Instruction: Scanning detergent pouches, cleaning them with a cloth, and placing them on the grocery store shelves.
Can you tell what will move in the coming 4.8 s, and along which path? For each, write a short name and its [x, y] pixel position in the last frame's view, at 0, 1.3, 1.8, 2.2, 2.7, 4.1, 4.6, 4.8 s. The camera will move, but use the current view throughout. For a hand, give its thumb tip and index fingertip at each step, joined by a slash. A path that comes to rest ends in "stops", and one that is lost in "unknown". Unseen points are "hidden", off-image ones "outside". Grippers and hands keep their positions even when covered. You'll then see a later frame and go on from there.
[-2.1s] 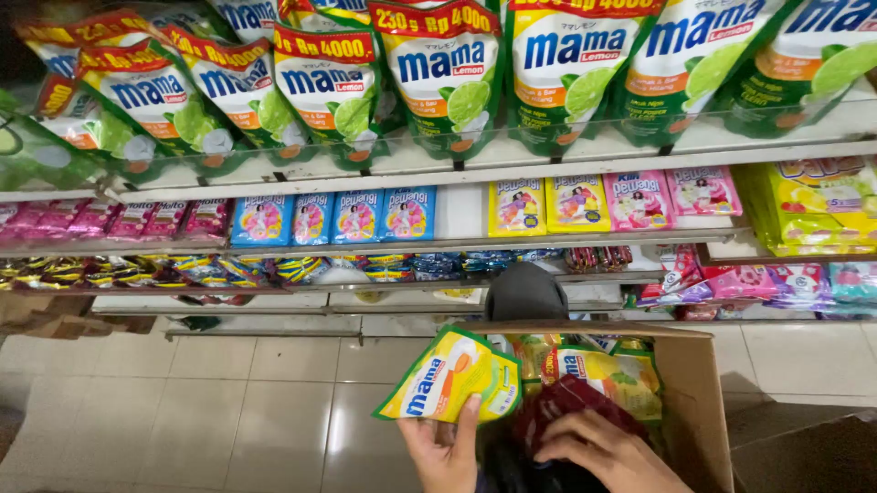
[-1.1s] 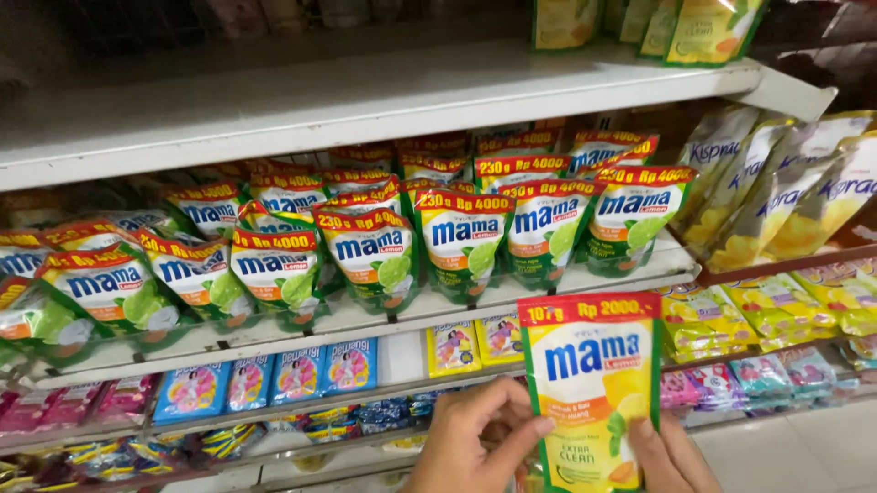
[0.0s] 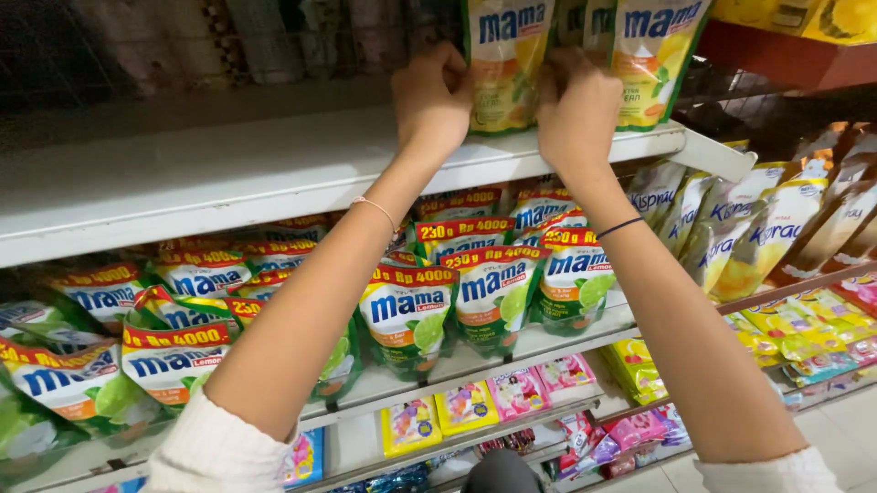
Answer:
yellow Mama Lemon pouch: [506, 62] [513, 54] [519, 60] [527, 62] [527, 63] hidden hidden hidden
left hand: [475, 73]/[463, 72] [515, 118]/[483, 67] [521, 130]/[465, 52] [519, 134]/[481, 65] [514, 139]/[488, 104] unknown
right hand: [551, 70]/[554, 57] [516, 100]/[534, 101] [518, 104]/[533, 105] [522, 102]/[533, 104] [514, 91]/[537, 105] [501, 468]/[501, 447] outside outside

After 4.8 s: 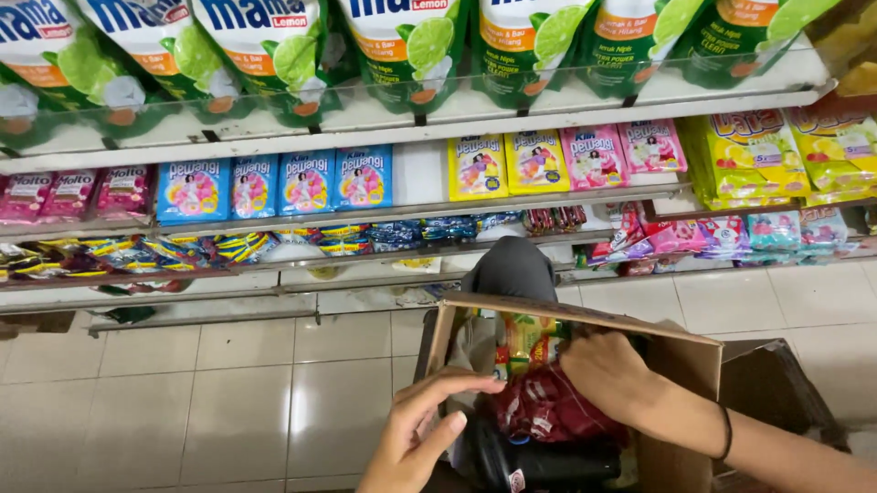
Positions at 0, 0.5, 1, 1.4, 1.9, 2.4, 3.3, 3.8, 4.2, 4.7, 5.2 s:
yellow Mama Lemon pouch: hidden [549, 364] [502, 392] [376, 388] [459, 399] [482, 407] [483, 407] [487, 383] [484, 389] [476, 393] [484, 395]
beige cloth: [469, 353] [469, 353] [474, 368] [476, 377] [502, 382] [546, 389] [518, 364] [489, 389] [484, 389] [531, 344] [545, 353]
left hand: [467, 423]/[491, 390] [477, 412]/[494, 376] [489, 445]/[492, 394] [334, 394]/[347, 368] [416, 387]/[435, 360] [439, 391]/[456, 347] [448, 385]/[472, 342] [453, 390]/[472, 361] [456, 389]/[476, 353] [439, 378]/[460, 336] [445, 380]/[467, 337]
right hand: [586, 366]/[588, 366] [595, 376]/[580, 363] [544, 377]/[566, 376] [498, 367]/[481, 339] [514, 395]/[488, 360] [554, 380]/[576, 352] [494, 380]/[504, 362] [491, 397]/[484, 383] [487, 398]/[483, 388] [506, 365]/[502, 341] [525, 358]/[521, 334]

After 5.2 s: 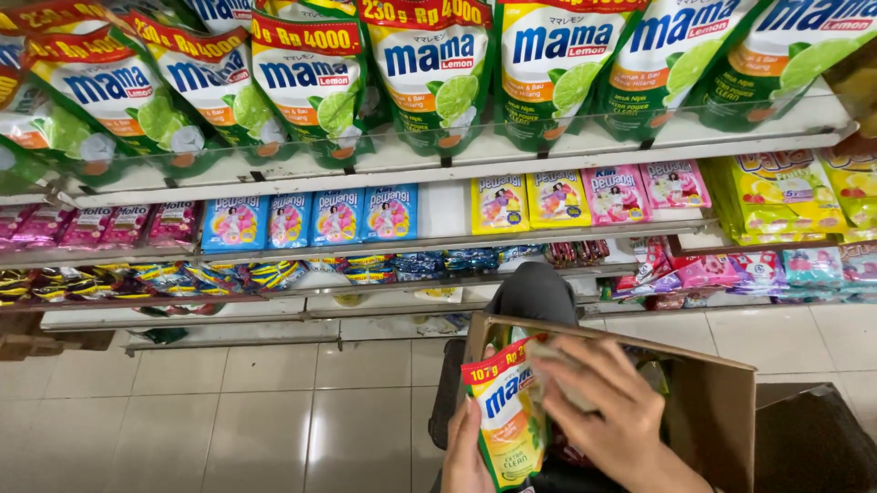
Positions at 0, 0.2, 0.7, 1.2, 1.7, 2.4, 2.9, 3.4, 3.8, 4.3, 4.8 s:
yellow Mama Lemon pouch: [506, 416] [507, 416] [510, 418] [511, 408] [512, 404] [500, 414] [497, 414] [495, 418] [493, 416] [500, 416] [527, 431]
beige cloth: [562, 370] [568, 366] [585, 382] [508, 443] [515, 477] [511, 408] [521, 404] [516, 423] [517, 444] [557, 480] [593, 348]
left hand: [468, 399]/[490, 358] [468, 400]/[490, 359] [464, 401]/[486, 357] [473, 402]/[493, 361] [466, 399]/[490, 360] [459, 399]/[486, 360] [456, 397]/[481, 359] [453, 403]/[480, 365] [453, 397]/[477, 359] [447, 389]/[473, 351] [481, 395]/[516, 370]
right hand: [546, 379]/[541, 355] [547, 377]/[544, 353] [564, 388]/[569, 365] [522, 448]/[514, 432] outside/[523, 483] [527, 454]/[515, 440] [530, 439]/[522, 429] [532, 457]/[530, 448] [530, 467]/[536, 458] outside/[559, 484] [581, 369]/[593, 367]

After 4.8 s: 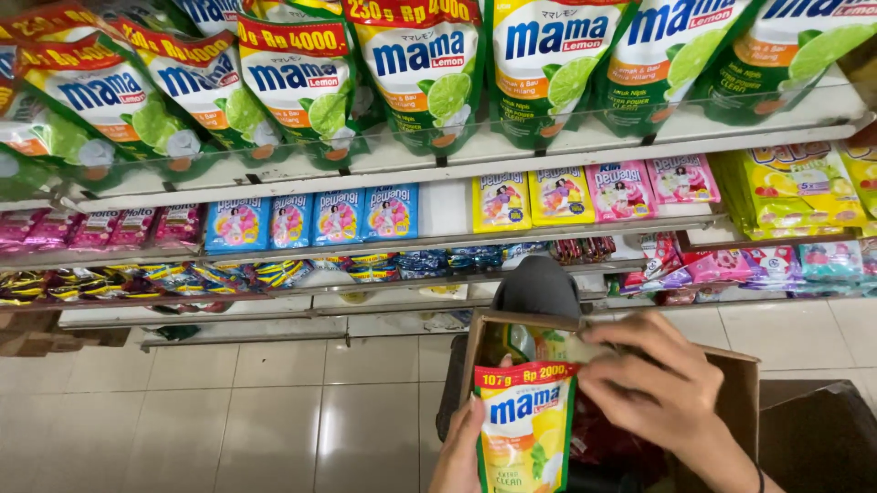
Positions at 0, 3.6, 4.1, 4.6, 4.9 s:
yellow Mama Lemon pouch: [525, 430] hidden hidden [477, 405] [474, 403]
beige cloth: [589, 349] hidden [482, 437] [486, 426] [490, 420]
right hand: [577, 370]/[589, 368] [494, 444]/[490, 427] [473, 434]/[473, 420] [420, 448]/[434, 453] [418, 448]/[434, 449]

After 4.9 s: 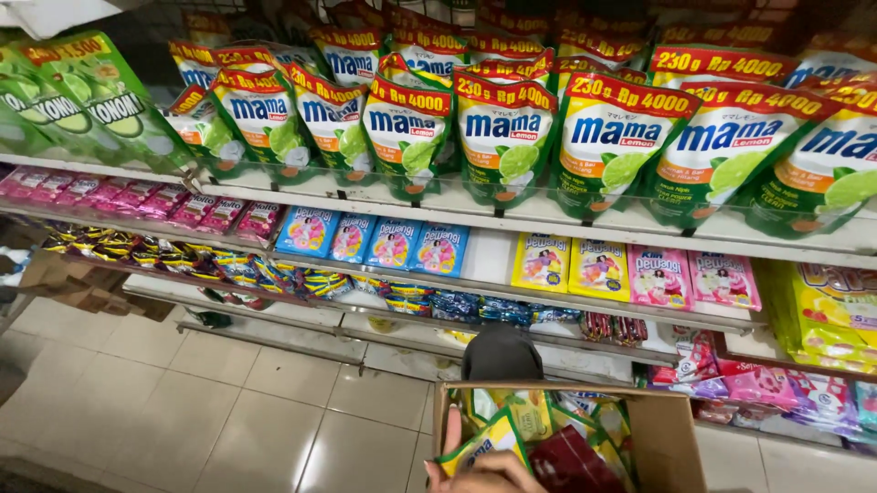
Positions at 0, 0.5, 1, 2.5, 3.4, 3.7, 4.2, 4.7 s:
yellow Mama Lemon pouch: [489, 452] [482, 461] [486, 460] [498, 434] [516, 437] [499, 443] [488, 477] [471, 488]
beige cloth: [512, 455] [521, 443] [533, 440] [538, 404] hidden hidden hidden outside
left hand: [423, 456]/[461, 414] [423, 449]/[459, 401] [426, 442]/[460, 395] [428, 426]/[464, 381] [445, 416]/[487, 379] [432, 426]/[469, 385] [422, 460]/[455, 413] [389, 469]/[421, 418]
right hand: [444, 459]/[459, 463] [489, 448]/[482, 432] [505, 442]/[497, 419] [530, 429]/[515, 410] outside/[509, 484] outside outside outside

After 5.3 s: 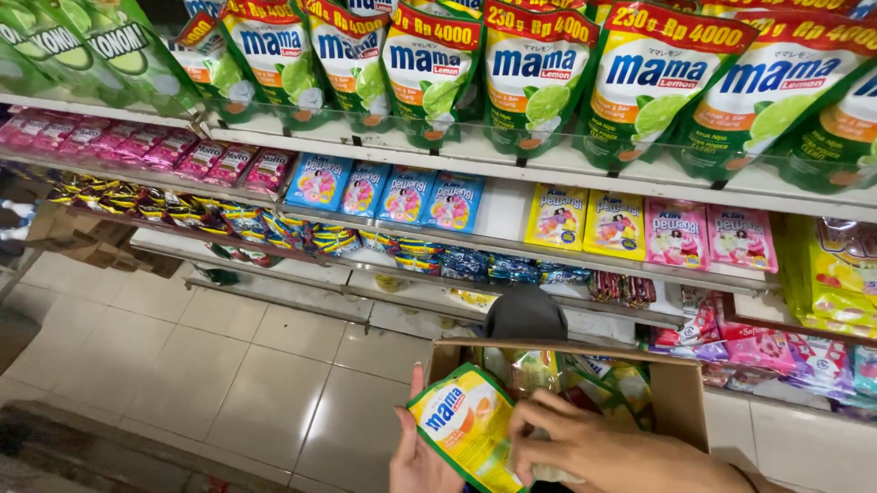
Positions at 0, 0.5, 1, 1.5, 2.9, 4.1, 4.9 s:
yellow Mama Lemon pouch: [470, 427] [485, 415] [504, 434] [426, 360] [547, 359] [546, 354] hidden
red checked cloth: [578, 403] [578, 403] [578, 403] [578, 403] [762, 406] outside [542, 319]
beige cloth: [551, 463] [503, 465] [585, 318] [546, 420] [670, 449] [736, 386] [736, 386]
left hand: [397, 409]/[423, 365] [467, 416]/[479, 388] [463, 400]/[485, 379] [378, 348]/[405, 321] [505, 332]/[534, 319] [498, 335]/[534, 319] [483, 342]/[507, 319]
right hand: [550, 484]/[530, 478] outside/[523, 484] [599, 364]/[578, 334] [607, 438]/[601, 379] [763, 475]/[755, 440] [867, 250]/outside [526, 392]/[533, 314]

